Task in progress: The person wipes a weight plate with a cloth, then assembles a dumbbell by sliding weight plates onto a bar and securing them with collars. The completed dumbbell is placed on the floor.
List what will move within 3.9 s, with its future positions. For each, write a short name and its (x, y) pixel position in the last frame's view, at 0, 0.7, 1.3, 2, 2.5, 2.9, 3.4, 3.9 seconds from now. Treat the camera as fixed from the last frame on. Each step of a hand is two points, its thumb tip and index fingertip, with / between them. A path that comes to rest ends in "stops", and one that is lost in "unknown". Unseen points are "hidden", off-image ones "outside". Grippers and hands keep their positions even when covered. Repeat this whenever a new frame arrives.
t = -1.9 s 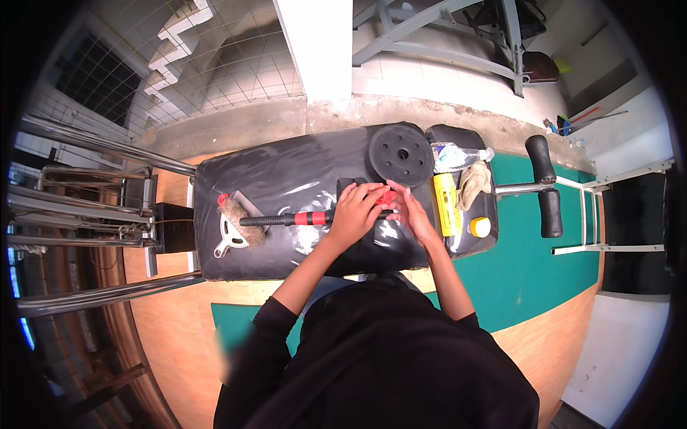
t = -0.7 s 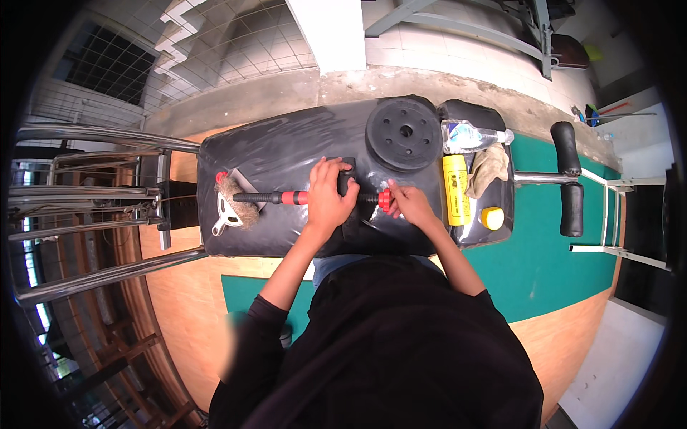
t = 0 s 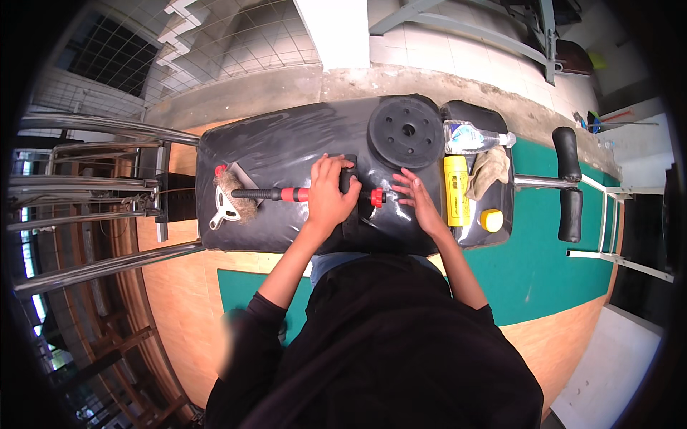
left hand: (352, 179)/(349, 165) (352, 179)/(350, 165) (352, 179)/(349, 164) (348, 174)/(347, 162) (299, 193)/(305, 178) (295, 206)/(295, 195) stops
right hand: (417, 178)/(402, 175) (388, 181)/(385, 189) (370, 190)/(375, 194) (364, 186)/(364, 194) (363, 182)/(369, 201) (370, 182)/(379, 189) (375, 199)/(379, 184) (367, 191)/(372, 187)

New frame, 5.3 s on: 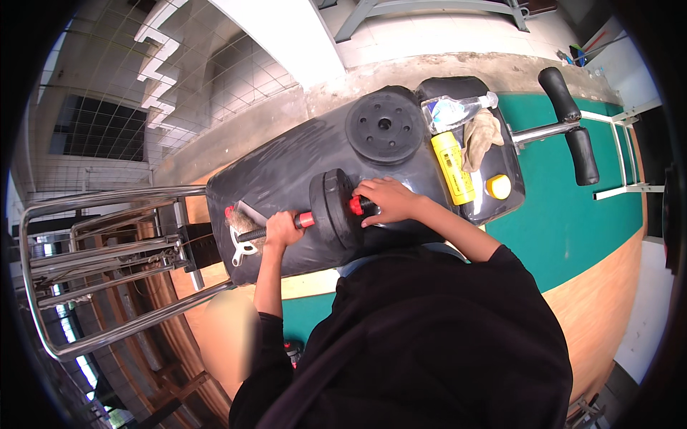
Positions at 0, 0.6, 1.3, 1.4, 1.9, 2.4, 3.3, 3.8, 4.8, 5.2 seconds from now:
black and red dumbbell bar: (297, 222) (298, 219) (300, 222) (302, 221) (303, 221) (307, 225) (308, 223) (330, 204) (321, 192) (320, 194)
large black weight plate: (324, 210) (325, 208) (325, 211) (328, 212) (330, 211) (337, 218) (343, 214) (367, 202) (361, 195) (359, 193)
small black weight plate: (340, 207) (342, 203) (342, 206) (345, 206) (346, 206) (352, 212) (358, 208) (401, 196) (398, 192) (395, 189)
left hand: (303, 224)/(297, 219) (300, 221)/(297, 213) (301, 225)/(300, 217) (301, 223)/(300, 217) (300, 222)/(299, 216) (300, 224)/(300, 219) (304, 227)/(303, 223) (323, 209)/(323, 208) (314, 202)/(313, 198) (317, 202)/(315, 197)
right hand: (359, 216)/(358, 194) (354, 203)/(368, 197) (359, 213)/(360, 193) (359, 214)/(363, 195) (356, 206)/(369, 199) (357, 208)/(366, 201) (364, 201)/(375, 200) (406, 188)/(402, 184) (380, 196)/(378, 179) (385, 191)/(384, 179)

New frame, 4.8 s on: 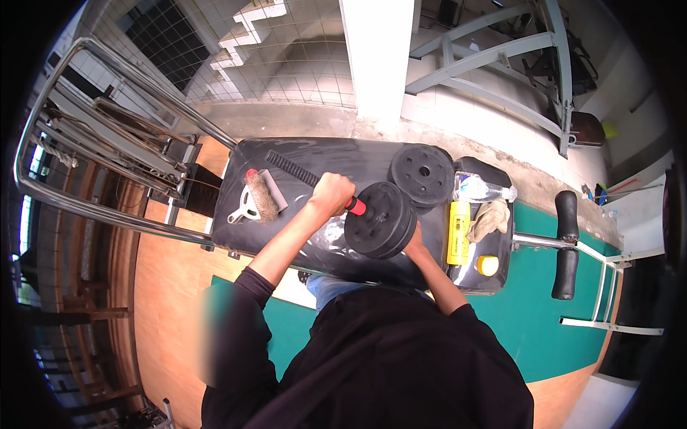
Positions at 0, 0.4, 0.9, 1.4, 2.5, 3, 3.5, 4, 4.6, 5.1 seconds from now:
black and red dumbbell bar: (343, 199) (342, 200) (342, 209) (337, 208) (335, 201) (333, 207) (348, 212) stops
red screw collar: hidden hidden hidden hidden (400, 216) (393, 227) (413, 233) (413, 238) (399, 237) (396, 231)
small black weight plate: (406, 232) (405, 226) (403, 227) (399, 228) (384, 212) (379, 221) (398, 226) (400, 230) (391, 231) (388, 225)
left hand: (337, 202)/(338, 199) (338, 205)/(339, 200) (342, 212)/(344, 202) (341, 216)/(339, 205) (349, 217)/(346, 202) (344, 220)/(343, 208) (360, 224)/(358, 215) (361, 228)/(358, 213) (349, 236)/(356, 212) (343, 211)/(339, 194)
right hand: (387, 230)/(391, 216) (393, 227)/(397, 218) (403, 234)/(404, 224) (392, 237)/(395, 222) (406, 227)/(408, 215) (399, 235)/(403, 226) (418, 240)/(421, 232) (413, 245)/(420, 235) (444, 180)/(464, 195) (450, 174)/(466, 186)

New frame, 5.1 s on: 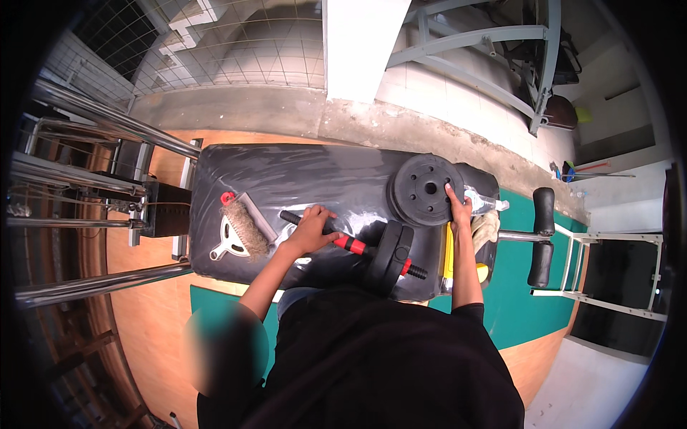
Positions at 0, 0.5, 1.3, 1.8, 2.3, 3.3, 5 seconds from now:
black and red dumbbell bar: (348, 242) (346, 243) (349, 242) (355, 247) (357, 248) (357, 252) (362, 252)
large black weight plate: (384, 256) (381, 258) (386, 261) (388, 265) (389, 268) (402, 258) (406, 264)
small black weight plate: (397, 261) (397, 266) hidden hidden hidden (416, 257) hidden
large black weight plate: (429, 189) (383, 174) (258, 197) (289, 209) (329, 226) (316, 233) (322, 242)
left hand: (341, 238)/(333, 216) (340, 178)/(332, 169) (253, 192)/(237, 195) (290, 212)/(273, 209) (334, 237)/(317, 228) (343, 157)/(341, 161) (401, 177)/(387, 182)
right hand: (446, 187)/(458, 194) (407, 164)/(424, 160) (346, 248)/(341, 233) (348, 250)/(345, 232) (342, 249)/(363, 245) (331, 259)/(341, 248) (345, 230)/(331, 209)

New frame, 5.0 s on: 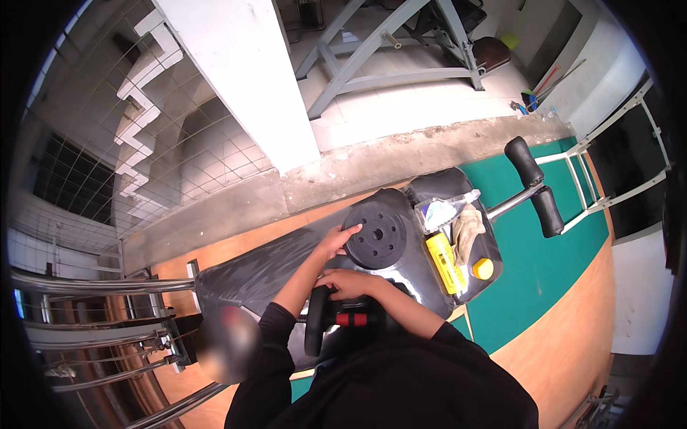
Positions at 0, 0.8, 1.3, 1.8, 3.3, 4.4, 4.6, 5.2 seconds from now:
black and red dumbbell bar: (349, 319) (350, 314) (352, 312) (351, 312) (354, 293) (357, 283) stops
large black weight plate: (386, 316) (383, 312) (389, 310) (387, 311) (389, 280) (389, 275) stops
large black weight plate: (317, 321) (319, 313) (319, 311) (318, 310) (321, 301) (331, 291) (332, 288) (338, 284)
small black weight plate: (377, 234) (246, 270) (263, 311) (281, 313) (305, 311) (312, 304) (313, 301) (317, 296)
left hand: (362, 226)/(355, 233) (241, 268)/(230, 266) (260, 311)/(246, 307) (290, 319)/(275, 315) (294, 307)/(294, 303) (299, 297)/(300, 294) (301, 296)/(304, 294) (266, 324)/(259, 318)
right hand: (334, 300)/(313, 288) (335, 292)/(317, 283) (336, 290)/(320, 280) (334, 290)/(318, 276) (416, 273)/(414, 268) (352, 297)/(342, 280) (344, 293)/(348, 281) (350, 289)/(354, 280)

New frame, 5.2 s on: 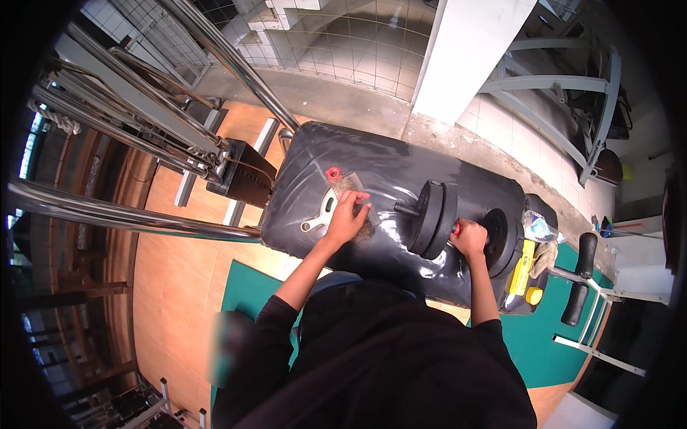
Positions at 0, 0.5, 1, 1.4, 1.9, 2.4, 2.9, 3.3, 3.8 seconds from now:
red screw collar: (333, 174) (333, 174) (333, 174) (341, 169) (325, 171) (360, 192) (388, 204) stops
left hand: (368, 205)/(367, 195) (408, 234)/(424, 210) (412, 230)/(429, 208) (350, 168)/(350, 160) (323, 169)/(321, 167) (363, 188)/(357, 180) (389, 204)/(389, 195) (387, 207)/(391, 195) (394, 193)/(385, 210)

